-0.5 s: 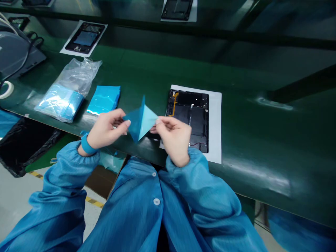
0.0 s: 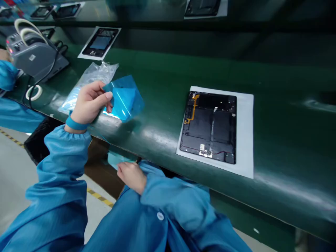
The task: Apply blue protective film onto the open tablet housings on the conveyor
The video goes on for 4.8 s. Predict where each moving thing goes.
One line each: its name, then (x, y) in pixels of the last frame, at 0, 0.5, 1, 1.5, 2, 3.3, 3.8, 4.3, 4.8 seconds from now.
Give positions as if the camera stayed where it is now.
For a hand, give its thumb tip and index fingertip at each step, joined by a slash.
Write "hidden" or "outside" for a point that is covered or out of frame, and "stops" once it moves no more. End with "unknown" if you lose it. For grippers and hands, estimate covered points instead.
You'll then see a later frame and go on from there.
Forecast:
blue protective film: (124, 99) (143, 113) (185, 115) (206, 122) (211, 128) stops
pale blue film backing sheet: (146, 141) (125, 156) (125, 156) hidden hidden hidden hidden hidden hidden
left hand: (114, 94)/(107, 96) (139, 112)/(129, 117) (186, 126)/(177, 113) (197, 120)/(205, 94) (179, 139)/(179, 132) stops

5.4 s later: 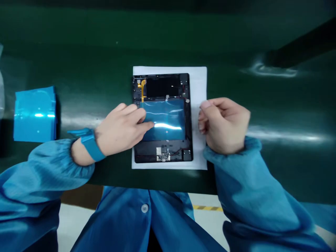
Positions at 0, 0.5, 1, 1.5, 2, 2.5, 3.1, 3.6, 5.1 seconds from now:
open black tablet housing on white sheet: (162, 118) (162, 118) (162, 118) (162, 118) (162, 118) (162, 118) (162, 118) (162, 118) (156, 107)
blue protective film: (163, 120) (167, 125) (162, 123) (163, 126) (163, 121) (163, 121) (160, 124) (160, 127) (156, 115)
left hand: (146, 127)/(153, 123) (149, 129)/(149, 91) (147, 140)/(143, 94) stops
right hand: (199, 105)/(203, 109) (163, 136)/(158, 122) (147, 141)/(145, 117) (152, 148)/(153, 124) (179, 118)/(178, 104) (178, 125)/(176, 106) (159, 129)/(157, 113) (147, 131)/(147, 112) (181, 117)/(177, 105)

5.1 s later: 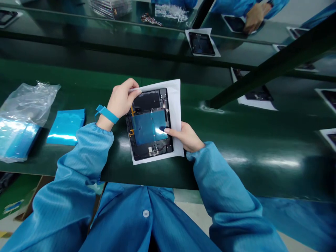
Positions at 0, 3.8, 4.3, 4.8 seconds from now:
open black tablet housing on white sheet: (150, 125) (119, 68) stops
open black tablet housing on white sheet: (255, 89) (255, 89) (255, 89) (210, 71)
blue protective film: (150, 127) (119, 68) stops
right hand: (164, 130)/(163, 125) (156, 113)/(162, 117) (173, 103)/(175, 100) (195, 90)/(202, 86)

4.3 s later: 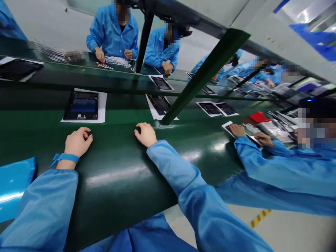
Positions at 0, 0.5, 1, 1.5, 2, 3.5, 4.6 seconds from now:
open black tablet housing on white sheet: (160, 105) (157, 104) (145, 111) (117, 157) (115, 171) (122, 166) (122, 166)
blue protective film: hidden hidden hidden hidden hidden (67, 222) (76, 213)
left hand: (90, 136)/(89, 132) (92, 137)/(93, 133) (109, 127)/(110, 131) (108, 172)/(107, 161) (98, 186)/(101, 180) (76, 215)/(72, 223) (85, 210)/(76, 229)
right hand: (137, 129)/(138, 126) (150, 115)/(154, 112) (135, 116)/(131, 112) (132, 159)/(132, 146) (132, 162)/(132, 163) (72, 236)/(67, 207) (83, 219)/(78, 198)

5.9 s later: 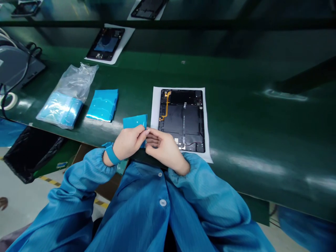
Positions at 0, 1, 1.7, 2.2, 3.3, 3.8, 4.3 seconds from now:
blue protective film: (135, 126) (122, 105) (158, 119) (169, 145) (190, 121) stops
left hand: (149, 131)/(141, 138) (113, 104)/(104, 115) (166, 137)/(157, 144) (154, 143)/(157, 142) (163, 136)/(161, 132) stops

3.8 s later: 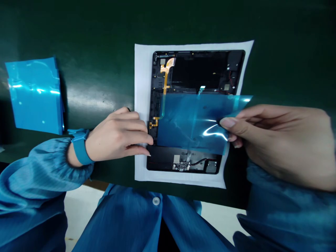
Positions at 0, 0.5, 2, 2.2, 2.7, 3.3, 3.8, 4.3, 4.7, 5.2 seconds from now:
open black tablet housing on white sheet: (193, 112) (193, 112) (193, 112) (193, 112) (193, 112) (193, 112) (193, 112) (193, 112) (193, 112) (180, 117)
blue protective film: (196, 122) (196, 123) (189, 121) (187, 120) (186, 119) (182, 116) (182, 118) (181, 119) (181, 115) (181, 116)
left hand: (153, 153)/(149, 143) (152, 153)/(149, 143) (153, 154)/(152, 139) (164, 136)/(169, 128) (164, 121)/(178, 82) (153, 141)/(157, 78) (154, 139)/(157, 76) (154, 143)/(158, 77) unknown
right hand: (213, 120)/(226, 121) (214, 120)/(225, 121) (219, 116)/(226, 111) (259, 93)/(257, 106) (190, 137)/(184, 122) (160, 140)/(155, 114) (164, 143)/(168, 113) (179, 145)/(180, 122) (196, 141)/(197, 119) (229, 143)/(212, 129)

